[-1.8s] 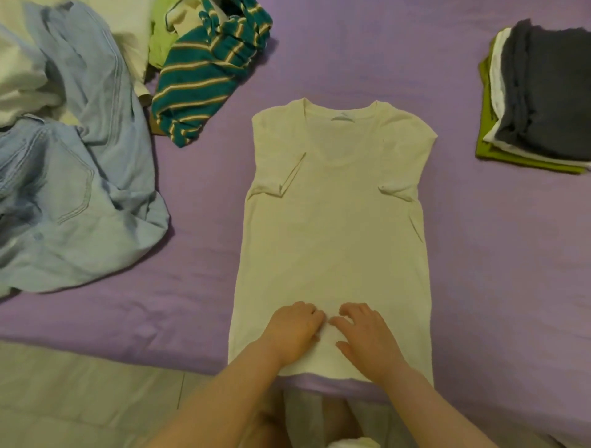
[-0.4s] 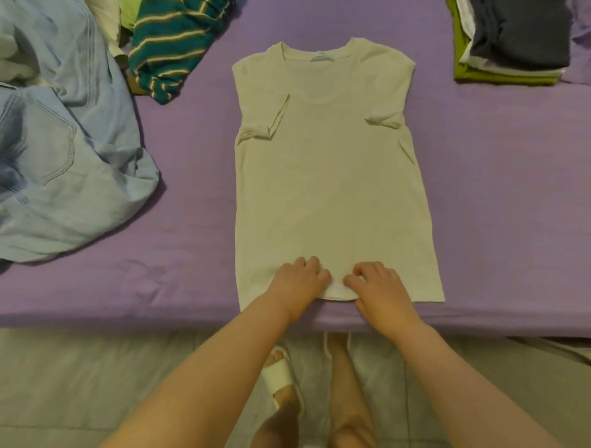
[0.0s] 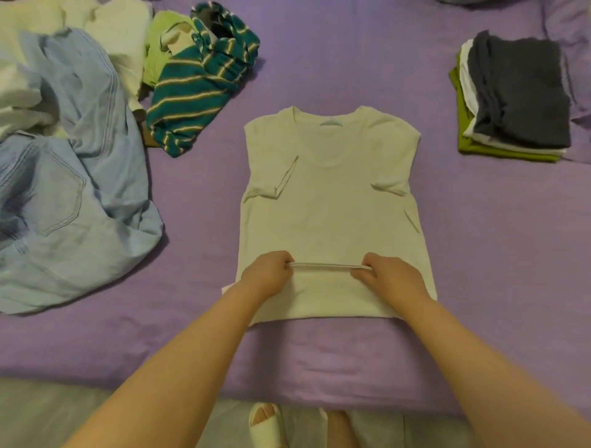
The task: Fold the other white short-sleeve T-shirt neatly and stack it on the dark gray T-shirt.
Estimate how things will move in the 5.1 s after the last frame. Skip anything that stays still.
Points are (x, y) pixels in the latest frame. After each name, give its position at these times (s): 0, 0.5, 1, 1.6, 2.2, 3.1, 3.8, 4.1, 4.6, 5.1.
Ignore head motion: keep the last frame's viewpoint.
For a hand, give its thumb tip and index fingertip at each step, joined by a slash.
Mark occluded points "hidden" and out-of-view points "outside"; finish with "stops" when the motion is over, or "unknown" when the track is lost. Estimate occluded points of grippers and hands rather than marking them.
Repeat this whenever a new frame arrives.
white short-sleeve T-shirt: (332, 220) (334, 190) (332, 184) (337, 176) (326, 172) (344, 161) (334, 154) (353, 130) (377, 149) (388, 160)
left hand: (287, 265)/(292, 267) (296, 155)/(270, 158) (281, 135)/(282, 129) (310, 128)/(314, 123) (411, 176)/(396, 135) (267, 122)/(261, 108) (265, 119)/(257, 112) (289, 84)/(293, 76) (368, 102)/(366, 102) (414, 111)/(410, 108)
right hand: (355, 267)/(366, 272) (363, 152)/(381, 151) (373, 137)/(374, 135) (369, 120)/(378, 116) (405, 135)/(395, 116) (296, 150)/(307, 145) (258, 209)/(254, 179) (314, 162)/(304, 147) (414, 169)/(416, 160) (424, 195)/(417, 182)

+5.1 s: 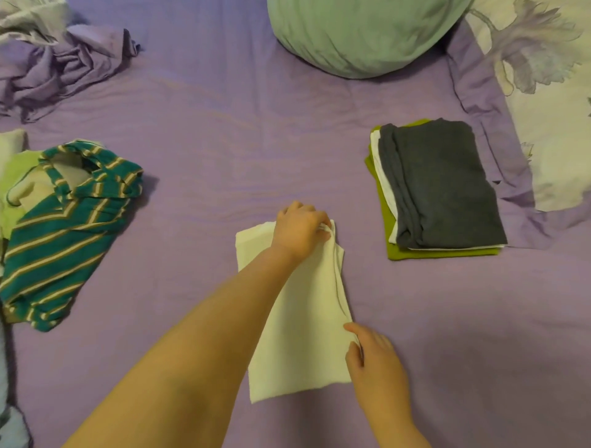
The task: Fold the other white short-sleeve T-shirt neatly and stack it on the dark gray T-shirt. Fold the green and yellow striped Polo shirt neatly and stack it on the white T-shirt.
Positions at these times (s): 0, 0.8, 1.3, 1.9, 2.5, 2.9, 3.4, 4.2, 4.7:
white short-sleeve T-shirt: (300, 312) (283, 310) (390, 214) (491, 172) (460, 174) (456, 200) stops
green and yellow striped polo shirt: (66, 231) (66, 231) (66, 231) (66, 231) (66, 231) (66, 231) (66, 231) (66, 223) (57, 224)
left hand: (328, 227)/(326, 219) (254, 282)/(249, 282) (333, 215)/(332, 174) (429, 181)/(423, 129) (422, 206)/(410, 169) (300, 240)/(282, 241) (99, 289)/(91, 301) (19, 242)/(23, 228) (53, 246)/(64, 240)
right hand: (354, 342)/(345, 321) (312, 285)/(316, 250) (396, 192)/(397, 154) (467, 177)/(470, 143) (458, 180)/(464, 161) (355, 236)/(362, 230) (144, 289)/(173, 277) (71, 196)/(61, 178) (131, 207)/(133, 189)

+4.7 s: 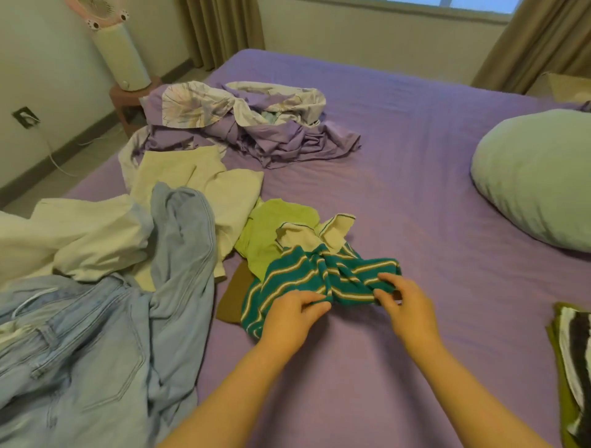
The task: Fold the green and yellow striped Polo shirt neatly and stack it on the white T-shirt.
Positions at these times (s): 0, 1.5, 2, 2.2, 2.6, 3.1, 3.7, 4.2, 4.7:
green and yellow striped polo shirt: (314, 275) outside outside outside hidden hidden hidden hidden hidden
left hand: (330, 301)/(330, 297) (436, 429)/(448, 417) outside/(579, 406) unknown
right hand: (375, 291)/(377, 277) (463, 390)/(451, 391) outside unknown

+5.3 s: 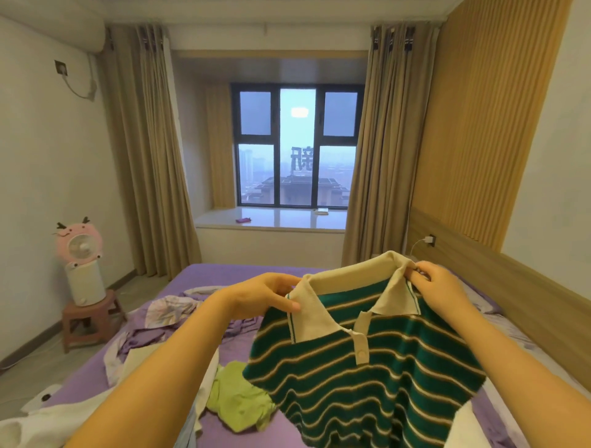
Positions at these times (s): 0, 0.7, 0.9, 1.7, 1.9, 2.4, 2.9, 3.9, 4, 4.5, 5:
green and yellow striped polo shirt: (365, 369) (371, 420) outside outside outside outside outside outside outside outside outside
left hand: (303, 304)/(313, 290) (307, 331)/(305, 322) (316, 341)/(313, 336) outside (320, 443)/outside outside (299, 423)/(297, 425) (351, 415)/(350, 405) (351, 416)/(349, 404) (334, 441)/(333, 425) (287, 439)/(281, 425)
right hand: (403, 265)/(402, 276) (420, 313)/(425, 327) (433, 327)/(441, 344) (469, 442)/outside (425, 430)/(431, 444) (366, 447)/outside (359, 426)/(366, 433) (375, 442)/outside (376, 439)/(384, 445) outside/(361, 443) outside/(303, 439)

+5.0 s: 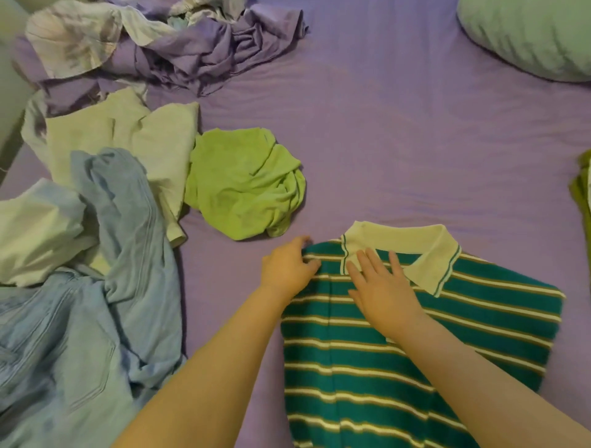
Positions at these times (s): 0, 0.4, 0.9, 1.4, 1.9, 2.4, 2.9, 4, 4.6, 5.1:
green and yellow striped polo shirt: (411, 356) (400, 355) (405, 374) (391, 384) (391, 384) (391, 384) (391, 385) (394, 342) (399, 327) (399, 309)
left hand: (318, 258)/(308, 234) (318, 249)/(296, 222) (315, 313)/(325, 287) (334, 320)/(342, 281) (373, 419)/(359, 354) outside outside (327, 363)/(322, 368) (336, 304)/(328, 310) (336, 254)/(325, 254)
right hand: (350, 287)/(347, 256) (329, 296)/(337, 271) (354, 341)/(356, 311) (416, 411)/(423, 376) outside/(434, 412) outside outside (497, 407)/(493, 407) (494, 331)/(492, 340) (476, 267)/(478, 274)

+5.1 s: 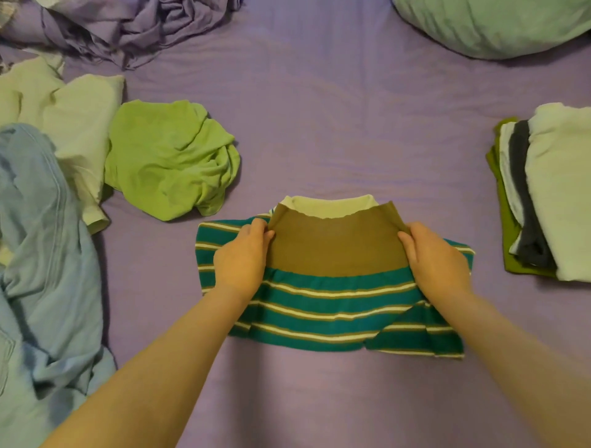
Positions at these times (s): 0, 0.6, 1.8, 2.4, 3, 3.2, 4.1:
green and yellow striped polo shirt: (334, 279) (335, 281) (333, 281) (332, 279) (323, 281) (299, 283) (262, 276)
left hand: (268, 226)/(260, 228) (315, 307)/(308, 267) (409, 345)/(401, 298) (462, 365)/(445, 307) (411, 316)/(408, 304) (349, 317)/(345, 315) (206, 323)/(208, 313)
right hand: (402, 231)/(406, 239) (368, 303)/(368, 272) (445, 352)/(441, 342) (455, 265)/(440, 250) (425, 249)/(433, 235) (372, 240)/(381, 227) (221, 237)/(225, 219)

